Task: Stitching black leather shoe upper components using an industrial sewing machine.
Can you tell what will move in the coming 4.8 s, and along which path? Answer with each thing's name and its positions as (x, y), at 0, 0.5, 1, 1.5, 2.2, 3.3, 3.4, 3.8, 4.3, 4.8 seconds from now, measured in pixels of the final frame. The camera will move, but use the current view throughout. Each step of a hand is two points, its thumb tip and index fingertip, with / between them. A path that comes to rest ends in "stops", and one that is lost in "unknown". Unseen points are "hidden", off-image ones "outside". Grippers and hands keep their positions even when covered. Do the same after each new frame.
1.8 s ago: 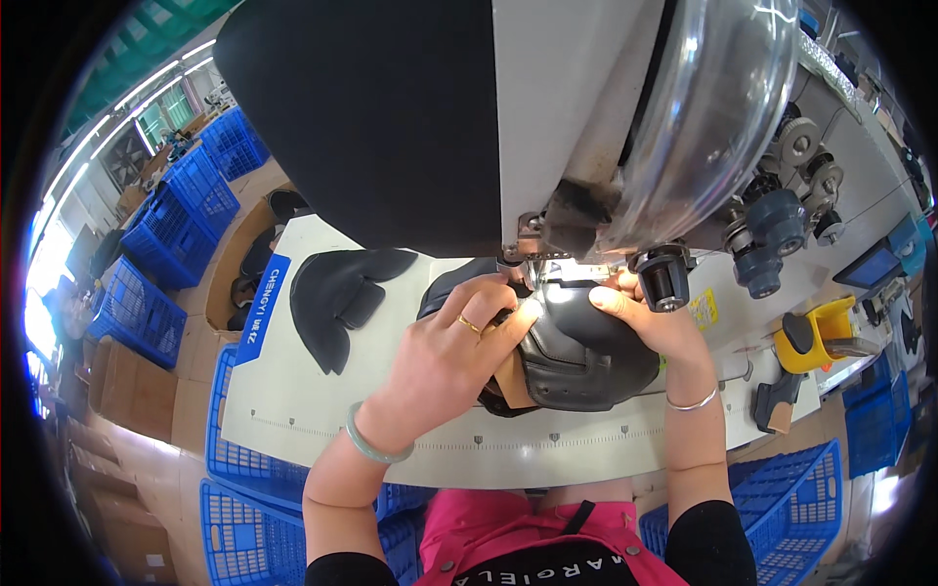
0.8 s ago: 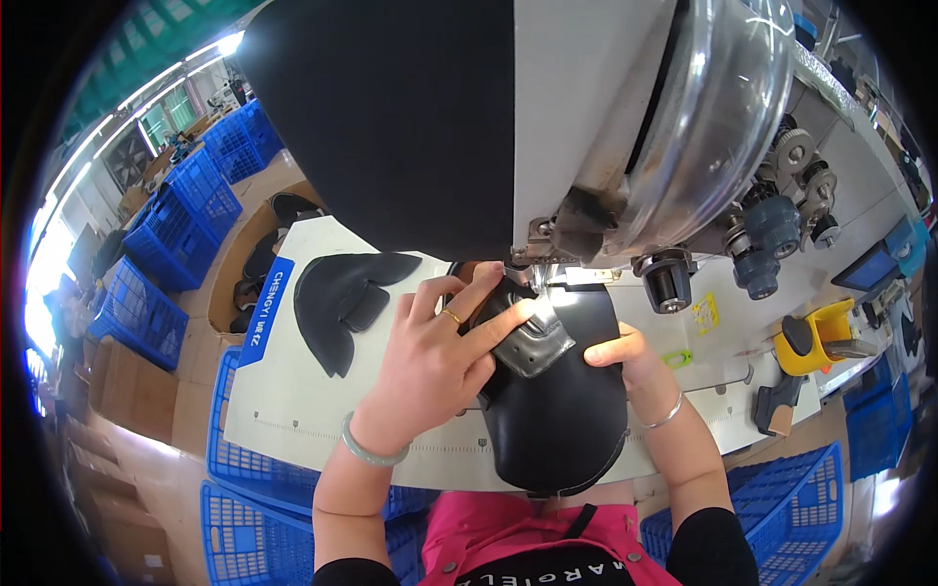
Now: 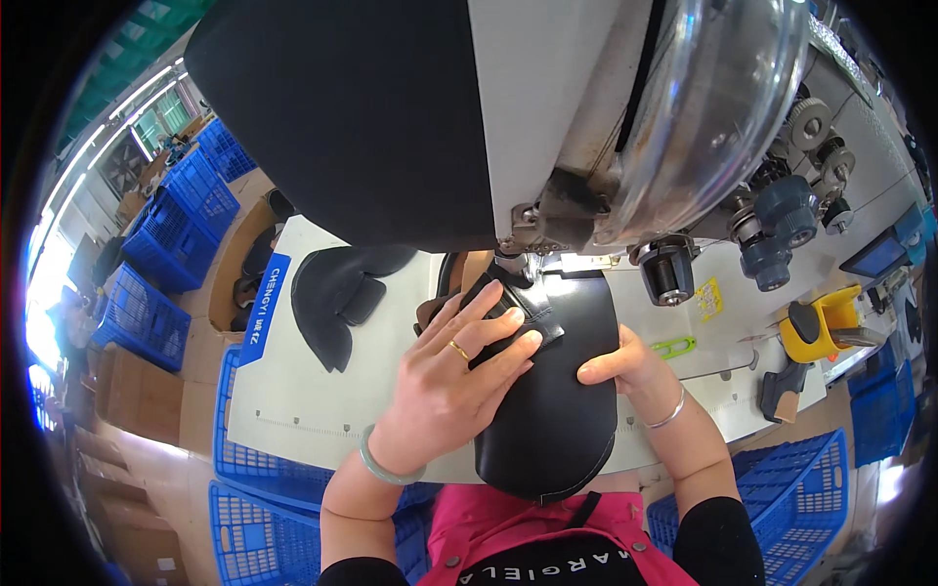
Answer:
assembled black leather shoe upper: (545, 374) (529, 368) (507, 364) (505, 355) (507, 355) (566, 331) (568, 331) (564, 328) (567, 326) (555, 333)
left hand: (514, 365)/(534, 346) (507, 345)/(530, 329) (504, 308)/(516, 298) (497, 284)/(509, 275) (498, 283)/(506, 274) (532, 338)/(537, 303) (530, 340)/(533, 309) (514, 338)/(523, 305) (516, 332)/(522, 301) (492, 369)/(530, 316)
right hand: (585, 378)/(538, 326) (568, 371)/(532, 330) (555, 349)/(529, 324) (559, 333)/(527, 316) (556, 329)/(533, 312) (628, 285)/(633, 254) (629, 284)/(635, 254) (629, 281)/(632, 254) (650, 299)/(641, 271) (651, 258)/(658, 239)

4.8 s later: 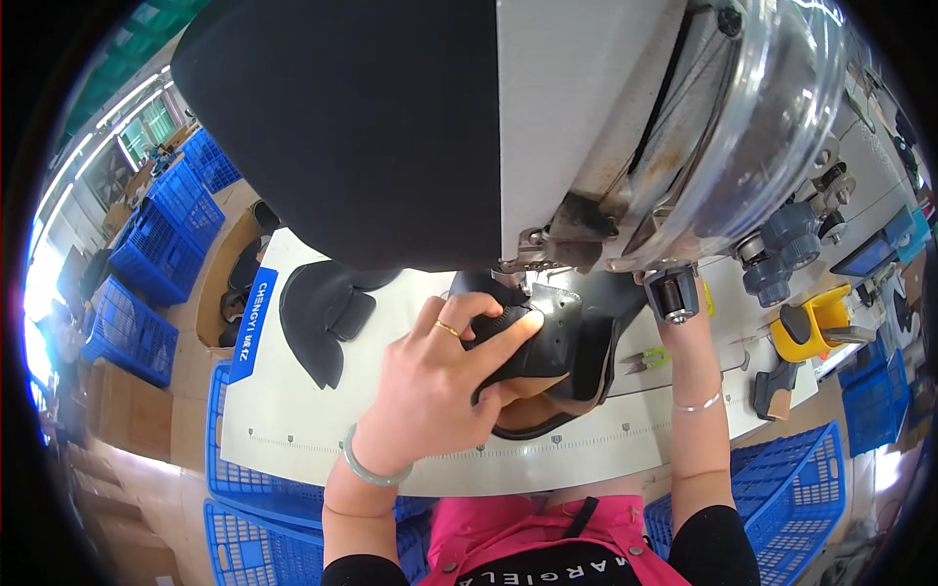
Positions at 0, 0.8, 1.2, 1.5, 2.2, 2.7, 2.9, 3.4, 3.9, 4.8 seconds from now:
assembled black leather shoe upper: (550, 344) (554, 348) (545, 363) (549, 346) (546, 340) (547, 338) (549, 336) (559, 330) (549, 382) (262, 413)
left hand: (489, 383)/(526, 330) (526, 385)/(543, 320) (500, 361)/(524, 309) (518, 396)/(558, 339) (516, 373)/(555, 323) (520, 368)/(551, 321) (523, 364)/(552, 321) (517, 371)/(546, 323) (519, 462)/(512, 393) (303, 456)/(260, 419)
right hand: (642, 266)/(648, 246) (603, 325)/(616, 263) (588, 360)/(561, 351) (615, 344)/(574, 294) (602, 340)/(563, 286) (598, 336)/(572, 282) (600, 334)/(578, 280) (632, 309)/(602, 284) (588, 459)/(571, 402) (506, 422)/(495, 403)

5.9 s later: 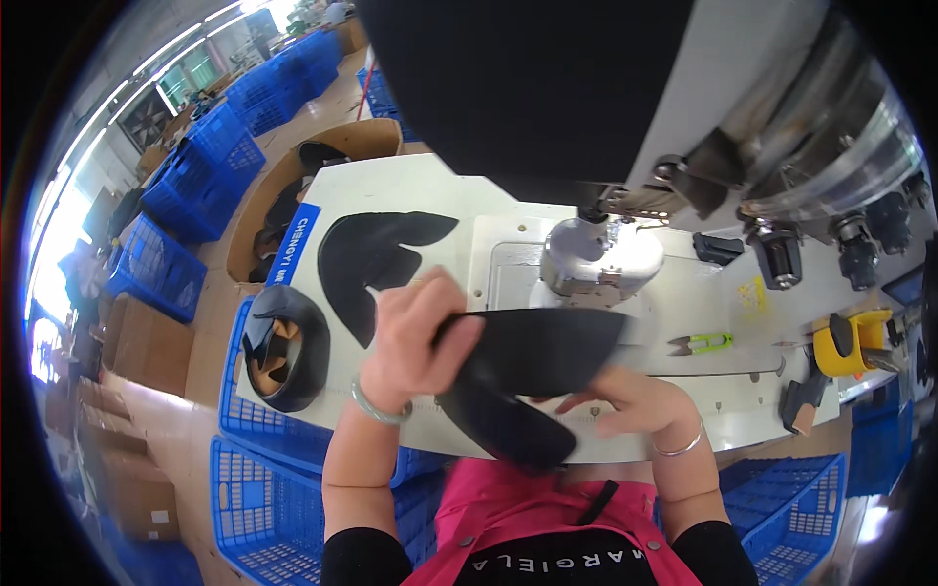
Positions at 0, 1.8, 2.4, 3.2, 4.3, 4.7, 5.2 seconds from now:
black leather vamp with tongue: (506, 366) (551, 284) (551, 284) (551, 284) (551, 284) (551, 284) (546, 278)
black quarter piece with tan lining: hidden (631, 362) (666, 338) (662, 341) (683, 360) (666, 358) (659, 322)
green thread snips: (703, 343) (692, 348) (632, 483) (645, 495) (752, 380) stops
left hand: (474, 314)/(459, 317) (515, 454)/(534, 438) (606, 448)/(618, 441) (617, 446)/(619, 441) (567, 466)/(593, 447) (576, 422)/(577, 409) (542, 369)/(573, 327)
right hand: (575, 424)/(547, 373) (688, 360)/(705, 327) (613, 485)/(618, 483) (620, 464)/(621, 489) (599, 427)/(604, 414) (666, 433)/(653, 412) (651, 330)/(648, 305)

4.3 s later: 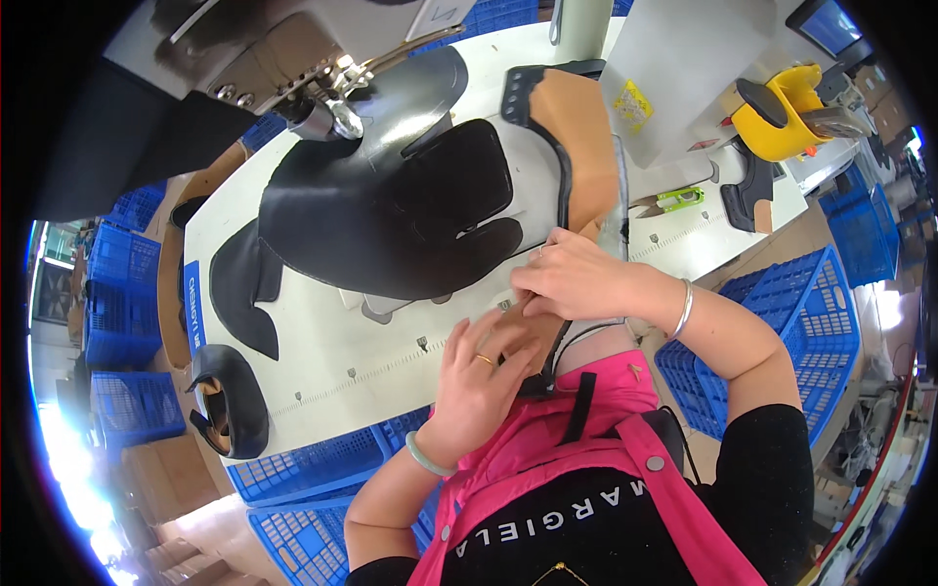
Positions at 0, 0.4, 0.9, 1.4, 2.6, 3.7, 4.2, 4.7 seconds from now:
black leather vamp with tongue: (374, 198) (374, 198) (363, 199) (488, 229) (488, 236) (432, 214) (440, 216) (439, 210)
black quarter piece with tan lining: (589, 205) (560, 211) (499, 174) (410, 173) (406, 187) (338, 172) (323, 174) (318, 173)
left hand: (519, 372)/(531, 342) (493, 325)/(490, 310) (392, 294)/(393, 233) (426, 222)/(447, 191) (416, 243)/(418, 197) (366, 261)/(374, 169) (362, 260)/(380, 172) (356, 244)/(374, 173)
right hand: (536, 315)/(534, 300) (596, 295)/(559, 279) (500, 188)/(469, 162) (470, 163)/(449, 124) (494, 171)/(457, 132) (482, 189)/(434, 150) (476, 162)/(435, 141) (478, 154)/(434, 135)

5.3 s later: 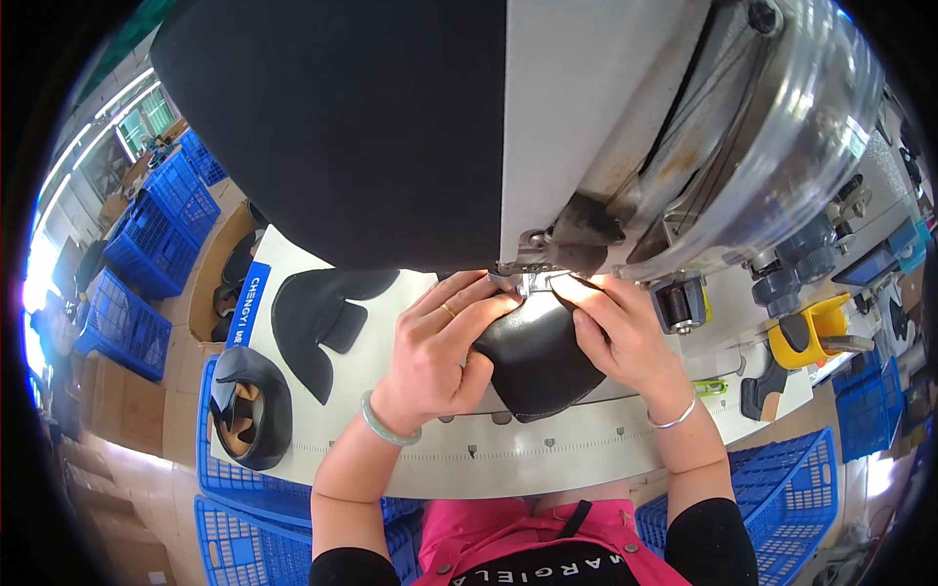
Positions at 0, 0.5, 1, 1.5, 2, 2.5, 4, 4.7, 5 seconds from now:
black leather vamp with tongue: (535, 352) (535, 334) (518, 338) (517, 337) (518, 330) (517, 326) (451, 297) (434, 287) (434, 286)
black quarter piece with tan lining: hidden hidden (422, 348) (425, 353) (423, 344) (433, 346) (547, 420) (536, 407) (538, 409)
left hand: (472, 346)/(504, 301) (490, 286)/(503, 251) (497, 308)/(482, 245) (497, 303)/(486, 254) (503, 292)/(499, 242) (417, 311)/(469, 284) (513, 393)/(534, 364) (501, 382)/(534, 359) (504, 383)/(539, 360)
right hand: (577, 309)/(563, 287) (578, 323)/(574, 280) (597, 328)/(568, 307) (589, 321)/(576, 306) (598, 328)/(578, 308) (599, 317)/(578, 298) (579, 342)/(567, 348) (581, 337)/(575, 351) (585, 353)/(587, 375)

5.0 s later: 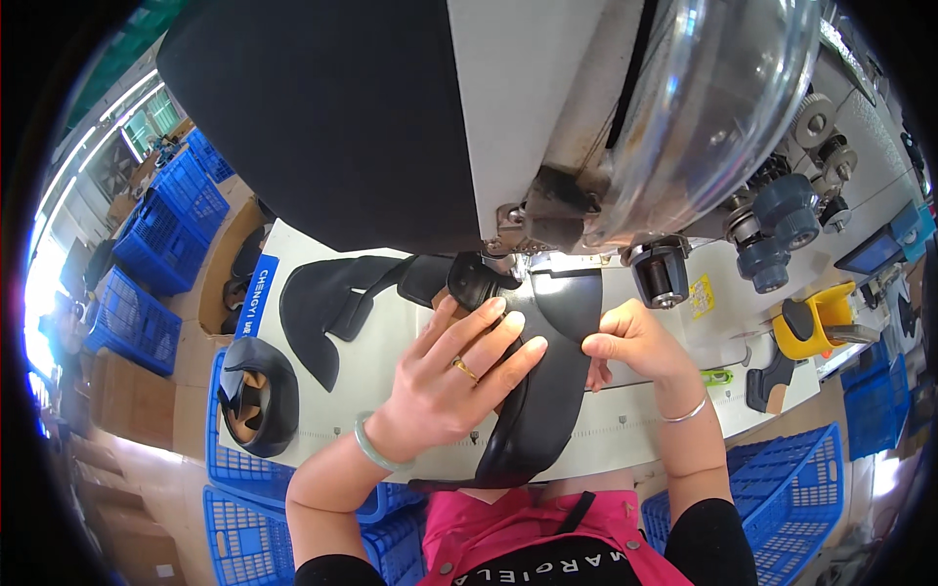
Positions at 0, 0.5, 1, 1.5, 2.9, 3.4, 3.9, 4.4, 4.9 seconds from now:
black leather vamp with tongue: (432, 274) (431, 266) (565, 287) (559, 291) (453, 307) (463, 405) (555, 419) (566, 443) (555, 433)
black quarter piece with tan lining: (535, 396) (519, 393) (467, 365) (454, 317) (416, 340) (389, 456) (443, 443) (475, 456) (476, 455)
green thread snips: (715, 377) (715, 377) (715, 377) (715, 377) (715, 377) (715, 377) (715, 377) (715, 377) (675, 363)
left hand: (502, 369)/(535, 345) (496, 358)/(527, 336) (442, 315)/(495, 285) (505, 344)/(520, 319) (485, 248)/(484, 225) (358, 485)/(354, 486) (415, 362)/(428, 350) (488, 367)/(500, 373) (498, 375)/(510, 386)
right hand: (583, 340)/(586, 363) (574, 344)/(588, 370) (547, 326)/(558, 364) (585, 311)/(574, 301) (596, 320)/(600, 261) (518, 367)/(486, 369) (581, 402)/(585, 390) (509, 415)/(518, 427) (683, 376)/(678, 364)

